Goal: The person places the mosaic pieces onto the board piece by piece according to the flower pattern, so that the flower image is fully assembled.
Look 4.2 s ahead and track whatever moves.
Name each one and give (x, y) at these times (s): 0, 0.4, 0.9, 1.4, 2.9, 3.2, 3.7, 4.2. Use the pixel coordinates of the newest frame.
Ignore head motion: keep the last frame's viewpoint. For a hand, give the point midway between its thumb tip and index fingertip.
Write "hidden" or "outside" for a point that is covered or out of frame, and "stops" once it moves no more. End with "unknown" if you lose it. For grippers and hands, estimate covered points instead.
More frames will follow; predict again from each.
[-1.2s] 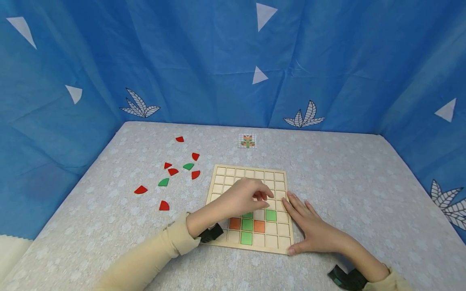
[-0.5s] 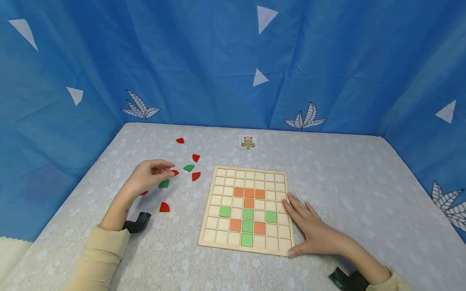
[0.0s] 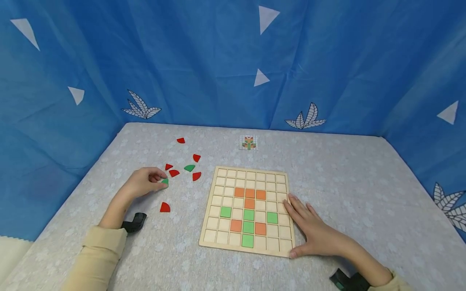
green quarter-circle tile: (165, 182) (165, 182) (169, 183) (202, 183) (239, 202) stops
left hand: (163, 184) (164, 184) (168, 186) (197, 182) (235, 202) (236, 201) (237, 200) (218, 177)

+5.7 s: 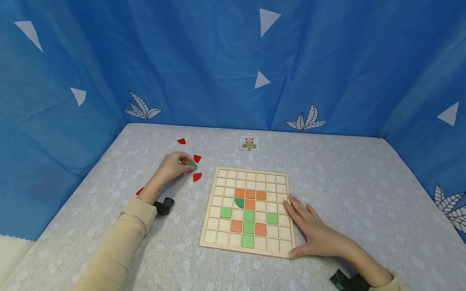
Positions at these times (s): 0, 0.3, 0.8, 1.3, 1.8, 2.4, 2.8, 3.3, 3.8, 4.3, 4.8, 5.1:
green quarter-circle tile: (191, 165) (196, 160) (219, 163) (241, 178) (258, 197) (261, 205) stops
left hand: (191, 167) (196, 162) (222, 164) (243, 180) (258, 198) (260, 204) (261, 205) (262, 207) (261, 198) (192, 183) (161, 212) (160, 213)

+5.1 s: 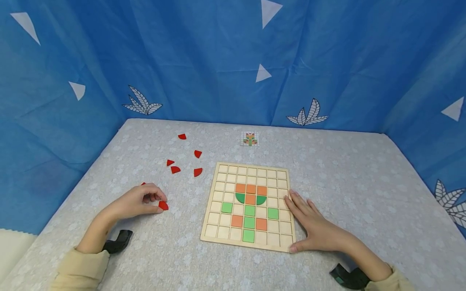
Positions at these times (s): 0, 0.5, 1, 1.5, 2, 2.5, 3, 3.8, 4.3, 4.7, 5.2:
red quarter-circle tile: (163, 205) (161, 206) (176, 190) (209, 170) (230, 169) (240, 177) (241, 180) stops
left hand: (161, 209) (160, 210) (175, 191) (208, 168) (229, 165) (240, 174) (241, 177) (241, 179) (204, 152) (173, 170) (173, 172)

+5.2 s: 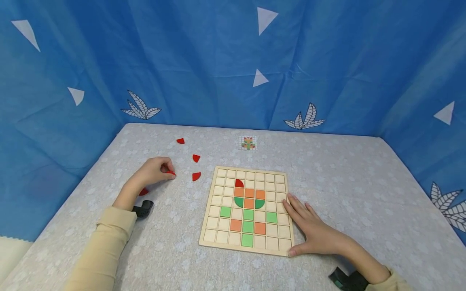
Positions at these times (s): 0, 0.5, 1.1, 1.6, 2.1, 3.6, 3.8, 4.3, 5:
red quarter-circle tile: (171, 172) (182, 170) (231, 168) (257, 177) (260, 183) (269, 188) (270, 187) (270, 187) (261, 183)
left hand: (171, 176) (182, 168) (229, 165) (259, 173) (263, 179) (270, 186) (271, 189) (266, 187) (262, 183)

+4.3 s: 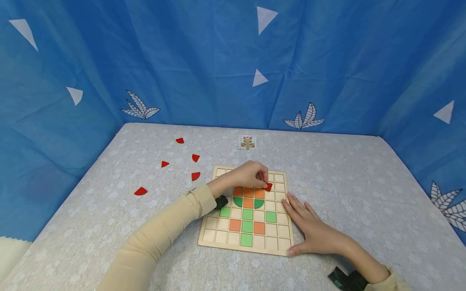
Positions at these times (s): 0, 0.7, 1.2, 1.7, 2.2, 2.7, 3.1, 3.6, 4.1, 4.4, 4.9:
red quarter-circle tile: (195, 175) (195, 175) (195, 175) (195, 175) (195, 175) (196, 174) (195, 175) (207, 173) (229, 196) (235, 209) (236, 214)
left hand: (266, 187) (261, 183) (261, 184) (259, 182) (204, 166) (194, 177) (193, 178) (208, 173) (228, 195) (237, 207) (238, 213)

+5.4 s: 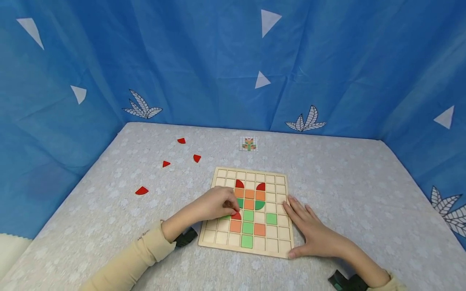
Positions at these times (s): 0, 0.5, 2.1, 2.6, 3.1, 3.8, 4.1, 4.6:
red quarter-circle tile: (141, 191) hidden (172, 183) (211, 207) (224, 221) stops
left hand: (237, 216) (182, 186) (172, 186) (209, 207) (221, 222) (224, 223) (216, 203) (194, 155)

